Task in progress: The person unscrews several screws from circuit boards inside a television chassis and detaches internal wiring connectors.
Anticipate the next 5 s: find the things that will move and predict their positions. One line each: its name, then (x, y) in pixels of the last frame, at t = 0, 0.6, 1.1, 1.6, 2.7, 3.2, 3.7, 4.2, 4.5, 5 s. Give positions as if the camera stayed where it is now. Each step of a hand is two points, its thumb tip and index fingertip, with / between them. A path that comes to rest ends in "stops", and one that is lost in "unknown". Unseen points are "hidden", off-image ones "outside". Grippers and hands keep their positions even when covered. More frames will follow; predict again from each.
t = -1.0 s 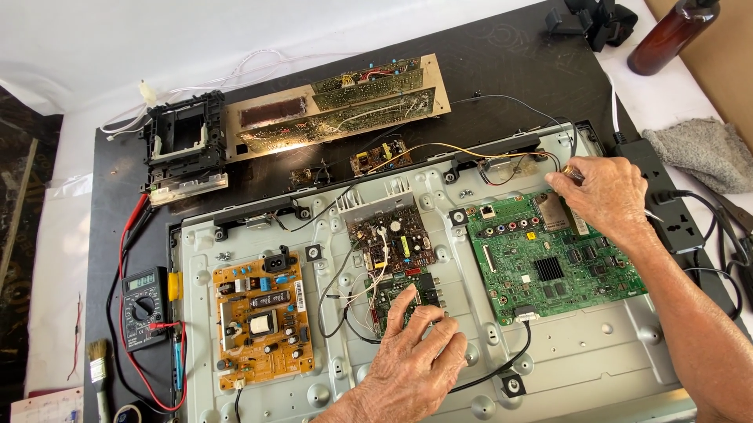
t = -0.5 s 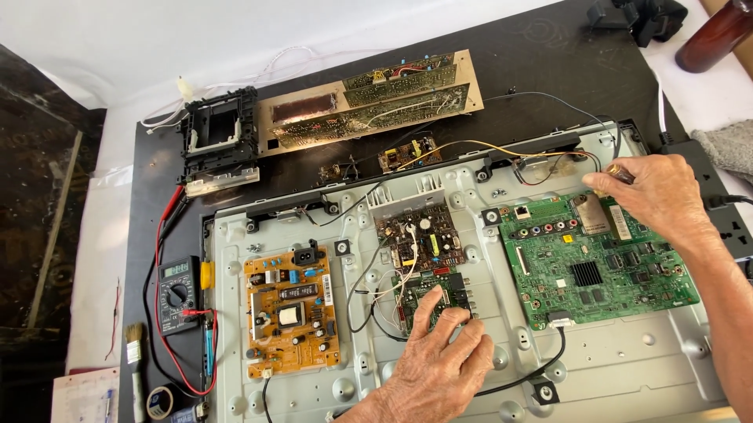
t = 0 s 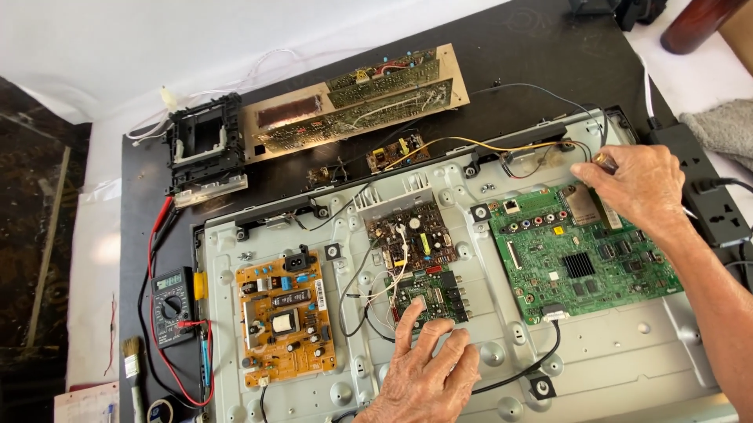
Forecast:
screwdriver with amber handle: (607, 165) (615, 164) (610, 164) (600, 163) (606, 165) (603, 166) (610, 162) (582, 151) (568, 127) (560, 124)
long black TV speaker: (526, 140) (526, 140) (526, 140) (526, 140) (526, 140) (526, 140) (526, 140) (526, 140) (505, 140) (503, 138)
left hand: (481, 357)/(473, 353) (470, 349)/(463, 341) (473, 360)/(467, 342) (467, 352)/(462, 337) (468, 354)/(461, 338) (469, 356)/(464, 338) (469, 355)/(466, 342) (454, 180)/(463, 154) (458, 147)/(446, 144) (458, 154)/(451, 156)
right hand: (576, 167)/(606, 187) (584, 175)/(595, 186) (589, 176)/(598, 188) (571, 176)/(588, 186) (569, 177)/(590, 183) (569, 175)/(591, 182) (581, 161)/(590, 173) (568, 154)/(558, 148) (543, 127)/(564, 130) (535, 128)/(553, 140)

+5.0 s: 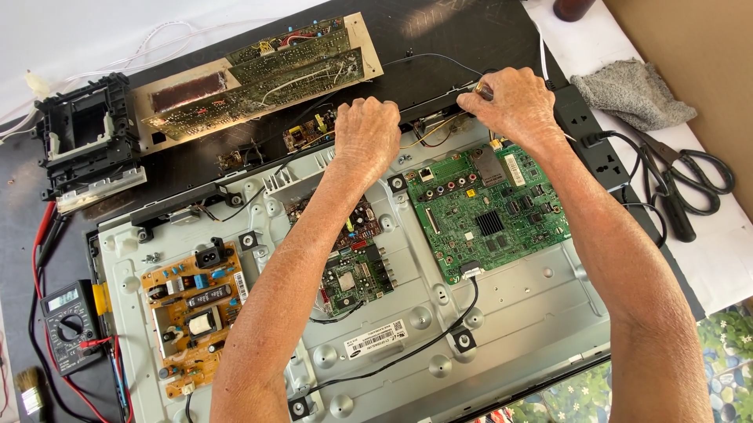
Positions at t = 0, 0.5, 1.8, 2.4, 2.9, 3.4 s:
screwdriver with amber handle: (486, 92) (486, 90) (483, 54) (456, 97) (464, 97) (463, 100)
long black TV speaker: (433, 109) (432, 110) (399, 26) (409, 33) (422, 40) (417, 43)
left hand: (390, 128)/(383, 132) (379, 127)/(386, 127) (372, 67)/(360, 44) (382, 67)/(370, 45) (398, 62)/(393, 61) (395, 57)/(377, 60)
right hand: (462, 97)/(480, 108) (466, 98)/(490, 116) (446, 30)/(437, 10) (413, 44)/(416, 57) (428, 48)/(436, 62) (423, 55)/(424, 72)

